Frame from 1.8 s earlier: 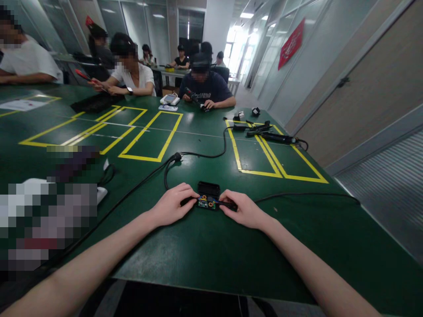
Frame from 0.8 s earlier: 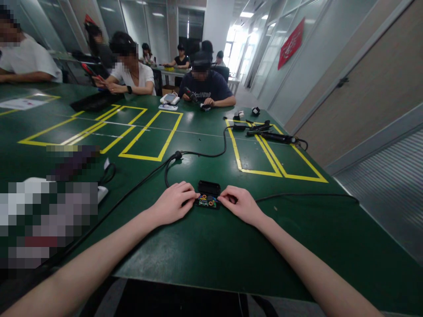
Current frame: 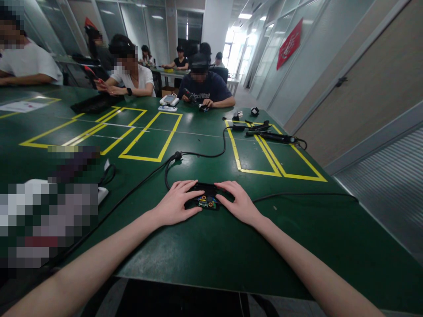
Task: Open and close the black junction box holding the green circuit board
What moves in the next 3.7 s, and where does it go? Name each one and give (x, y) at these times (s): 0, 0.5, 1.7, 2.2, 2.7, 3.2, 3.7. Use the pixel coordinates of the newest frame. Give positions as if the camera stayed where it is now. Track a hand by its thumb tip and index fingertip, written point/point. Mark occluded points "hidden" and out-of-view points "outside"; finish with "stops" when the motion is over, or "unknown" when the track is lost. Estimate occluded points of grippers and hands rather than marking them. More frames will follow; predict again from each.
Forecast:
black junction box lid: (207, 189) (208, 194) (207, 202) (208, 204) (208, 206) (213, 201) (209, 202)
left hand: (220, 210)/(225, 194) (218, 210)/(226, 180) (224, 210)/(226, 200) (225, 211)/(230, 199) (226, 213)/(232, 199) (223, 209)/(234, 201) (227, 209)/(226, 200)
right hand: (237, 195)/(232, 186) (240, 195)/(238, 190) (233, 210)/(230, 203) (231, 211)/(226, 201) (231, 212)/(227, 204) (233, 204)/(230, 197) (231, 211)/(227, 201)

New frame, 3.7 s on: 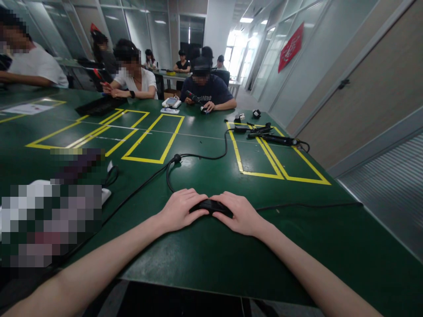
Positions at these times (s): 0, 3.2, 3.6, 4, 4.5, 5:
black junction box base: (211, 210) (303, 181) (283, 182) (263, 184) (237, 187) (210, 222)
black junction box lid: (211, 204) (298, 174) (280, 174) (262, 174) (239, 174) (207, 201)
green circuit board with black cable: hidden (305, 179) (287, 180) (268, 182) (243, 184) (211, 216)
left hand: (229, 211)/(228, 202) (219, 203)/(224, 204) (219, 202)/(224, 204) (219, 202)/(225, 204) (221, 203)/(226, 204) (227, 225)/(230, 211)
right hand: (233, 213)/(229, 204) (317, 179)/(324, 178) unknown

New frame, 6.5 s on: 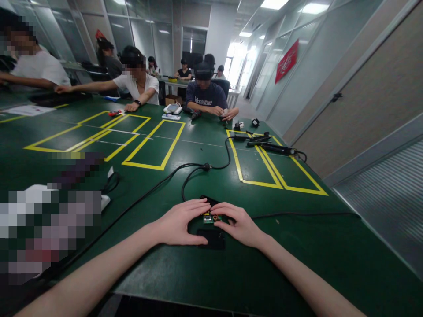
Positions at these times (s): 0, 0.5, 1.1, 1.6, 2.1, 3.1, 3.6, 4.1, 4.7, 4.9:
black junction box base: (211, 239) (211, 239) (211, 239) (211, 239) (211, 239) (211, 239) (209, 216) stops
green circuit board with black cable: (212, 218) (208, 214) (207, 210) (211, 209) (216, 208) (210, 214) (209, 211) stops
left hand: (226, 247)/(235, 208) (223, 228)/(231, 213) (222, 212)/(226, 209) (214, 211)/(216, 211) (218, 203)/(212, 210) (218, 213)/(208, 218) (219, 219)/(216, 209) (218, 221)/(224, 208) (217, 217)/(221, 206) (216, 217)/(219, 207)
right hand: (234, 224)/(230, 217) (233, 218)/(228, 217) (234, 216)/(225, 209) (237, 212)/(233, 199) (252, 200)/(268, 215) (245, 201)/(260, 217) (243, 201)/(254, 217) (244, 201)/(255, 216) (242, 207)/(254, 219) (244, 207)/(256, 219)

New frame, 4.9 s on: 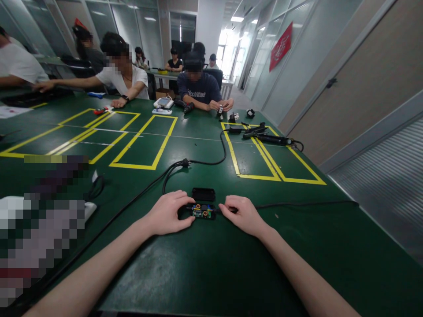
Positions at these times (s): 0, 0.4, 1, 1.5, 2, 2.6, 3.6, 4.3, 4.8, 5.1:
black junction box lid: (204, 194) (204, 194) (203, 193) (203, 197) (205, 198) (205, 202) (204, 211) (204, 212) (206, 216) (205, 219)
left hand: (212, 217)/(215, 206) (212, 218)/(216, 206) (210, 202)/(217, 198) (210, 202)/(219, 202) (211, 203)/(221, 202) (207, 202)/(208, 207) (222, 219)/(225, 205) (225, 219)/(226, 206) (224, 222)/(227, 212) (222, 222)/(230, 215)
right hand: (240, 205)/(254, 216) (238, 206)/(247, 215) (236, 203)/(229, 188) (234, 203)/(229, 198) (236, 204)/(230, 193) (237, 202)/(231, 195) (229, 218)/(223, 207) (227, 219)/(225, 210) (226, 222)/(227, 213) (225, 223)/(227, 217)

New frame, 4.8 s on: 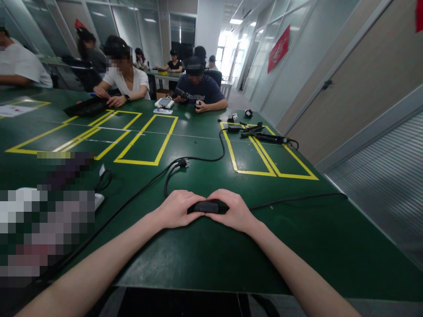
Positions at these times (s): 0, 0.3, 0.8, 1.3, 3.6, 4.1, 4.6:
black junction box base: (208, 210) (207, 213) (208, 214) (215, 209) hidden (290, 179) (291, 179)
black junction box lid: (208, 206) (207, 209) (208, 210) (215, 204) hidden (296, 175) (296, 175)
left hand: (224, 213)/(226, 205) (222, 214)/(230, 207) (223, 217)/(233, 206) (224, 210)/(236, 201) (223, 210)/(231, 204) (223, 211)/(229, 208) (223, 210)/(228, 209)

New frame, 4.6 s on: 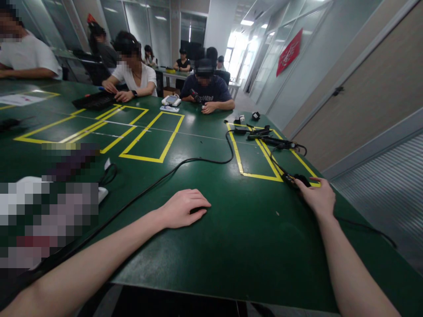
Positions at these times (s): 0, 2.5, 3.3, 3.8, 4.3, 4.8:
black junction box base: (296, 184) hidden (216, 231) stops
black junction box lid: (301, 180) hidden (217, 207) (216, 198) stops
green circuit board with black cable: (290, 180) hidden (214, 223) (217, 214) (217, 214) (216, 208)
left hand: (226, 211)/(231, 210) (226, 212)/(230, 213) (233, 239)/(229, 220) (229, 224)/(230, 212) (228, 224)/(232, 205) (228, 232)/(234, 201)

